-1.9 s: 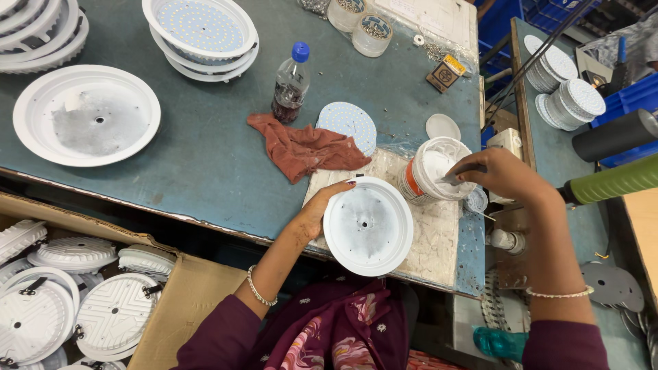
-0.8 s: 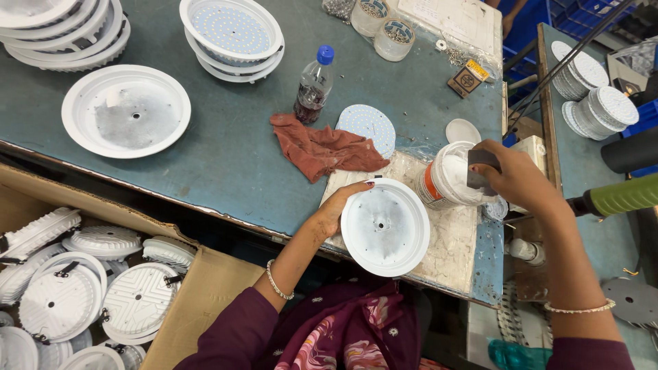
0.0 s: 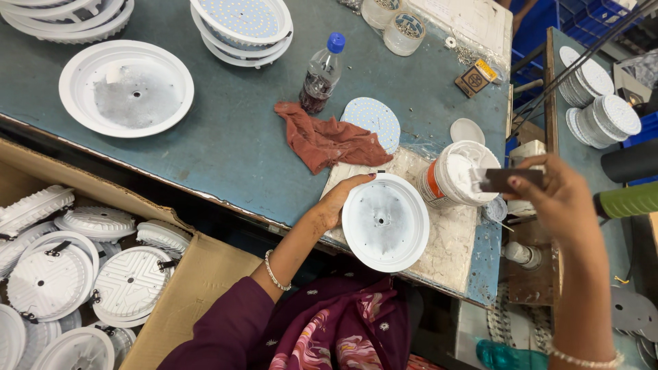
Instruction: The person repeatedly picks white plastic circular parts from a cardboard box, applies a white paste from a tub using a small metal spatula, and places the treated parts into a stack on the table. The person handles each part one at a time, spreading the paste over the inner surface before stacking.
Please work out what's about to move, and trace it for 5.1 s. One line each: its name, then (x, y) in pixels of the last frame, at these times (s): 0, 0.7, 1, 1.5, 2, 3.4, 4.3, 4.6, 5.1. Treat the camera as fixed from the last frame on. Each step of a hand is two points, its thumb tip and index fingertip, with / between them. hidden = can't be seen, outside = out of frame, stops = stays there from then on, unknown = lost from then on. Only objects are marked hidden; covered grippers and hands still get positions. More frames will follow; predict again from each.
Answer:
small flat metal spatula: (507, 181) (393, 216) (392, 230) (426, 206) (395, 186) (404, 221) (401, 206) (421, 202) (405, 212)
right hand: (514, 180)/(516, 168) (392, 240)/(390, 218) (395, 253)/(391, 233) (424, 204)/(429, 207) (389, 187)/(392, 192) (422, 228)/(410, 215) (396, 206)/(398, 197) (419, 206)/(416, 195) (412, 215)/(403, 205)

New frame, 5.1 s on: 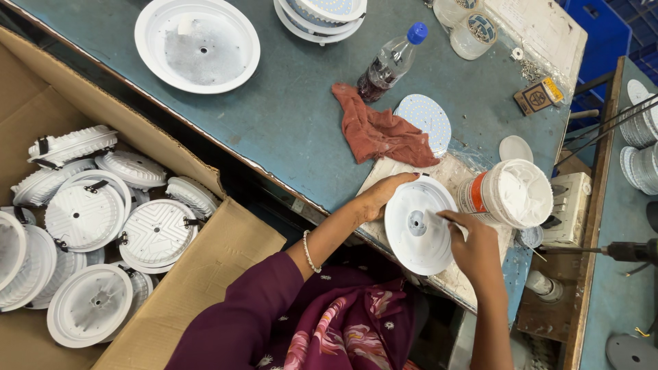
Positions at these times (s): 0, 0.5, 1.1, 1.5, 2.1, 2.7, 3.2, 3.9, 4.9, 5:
small flat metal spatula: (444, 219) (456, 219) (456, 210) (414, 204) (415, 202) (446, 225) (429, 254) (444, 256) (442, 233) (440, 241)
right hand: (451, 224)/(443, 212) (455, 225)/(452, 212) (450, 212)/(454, 208) (411, 213)/(409, 202) (419, 211)/(413, 195) (443, 231)/(430, 219) (433, 259)/(417, 245) (444, 263)/(431, 248) (449, 239)/(444, 226) (447, 247)/(441, 231)

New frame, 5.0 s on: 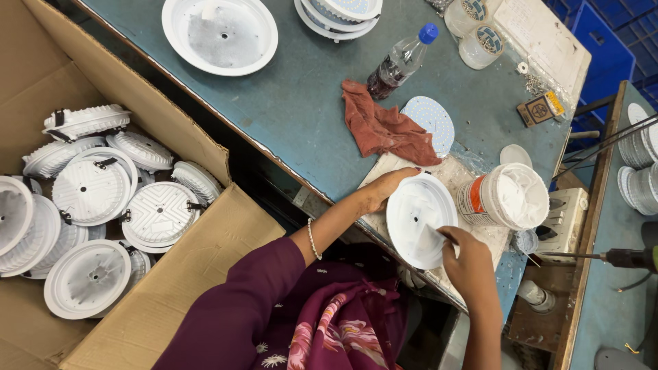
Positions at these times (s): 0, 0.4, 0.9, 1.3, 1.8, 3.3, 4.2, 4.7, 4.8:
small flat metal spatula: (440, 236) (420, 233) (470, 215) (443, 202) (454, 201) (440, 203) (416, 239) (421, 246) (434, 260)
right hand: (447, 242)/(442, 227) (418, 241)/(421, 227) (467, 219)/(469, 210) (444, 204)/(443, 195) (450, 207)/(453, 203) (440, 208)/(430, 193) (415, 245)/(417, 224) (423, 249)/(406, 234) (431, 260)/(417, 248)

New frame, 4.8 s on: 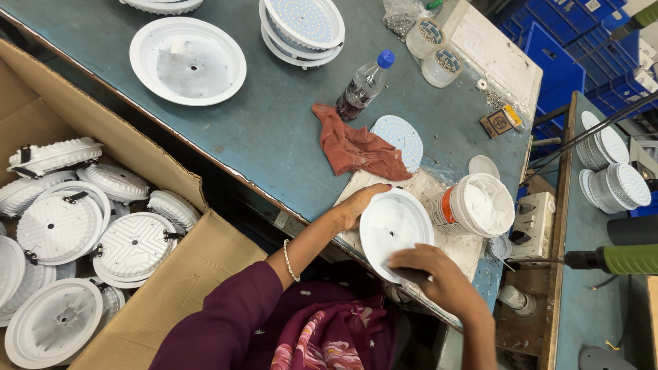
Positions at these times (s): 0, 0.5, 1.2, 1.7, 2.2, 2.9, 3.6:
small flat metal spatula: (409, 273) (416, 255) (408, 255) (390, 217) (444, 258) (443, 261) (450, 259)
round LED board: (396, 143) (396, 143) (396, 143) (396, 143) (396, 143) (398, 145) (435, 171)
left hand: (388, 187)/(399, 199) (389, 187)/(400, 200) (388, 186)/(401, 200) (388, 187)/(399, 200) (400, 180)/(406, 182) (418, 170)/(411, 125) (423, 151)/(452, 151)
right hand: (407, 273)/(393, 262) (415, 261)/(413, 245) (412, 262)/(410, 248) (392, 225)/(392, 213) (437, 258)/(437, 256) (436, 261)/(438, 255) (449, 262)/(445, 257)

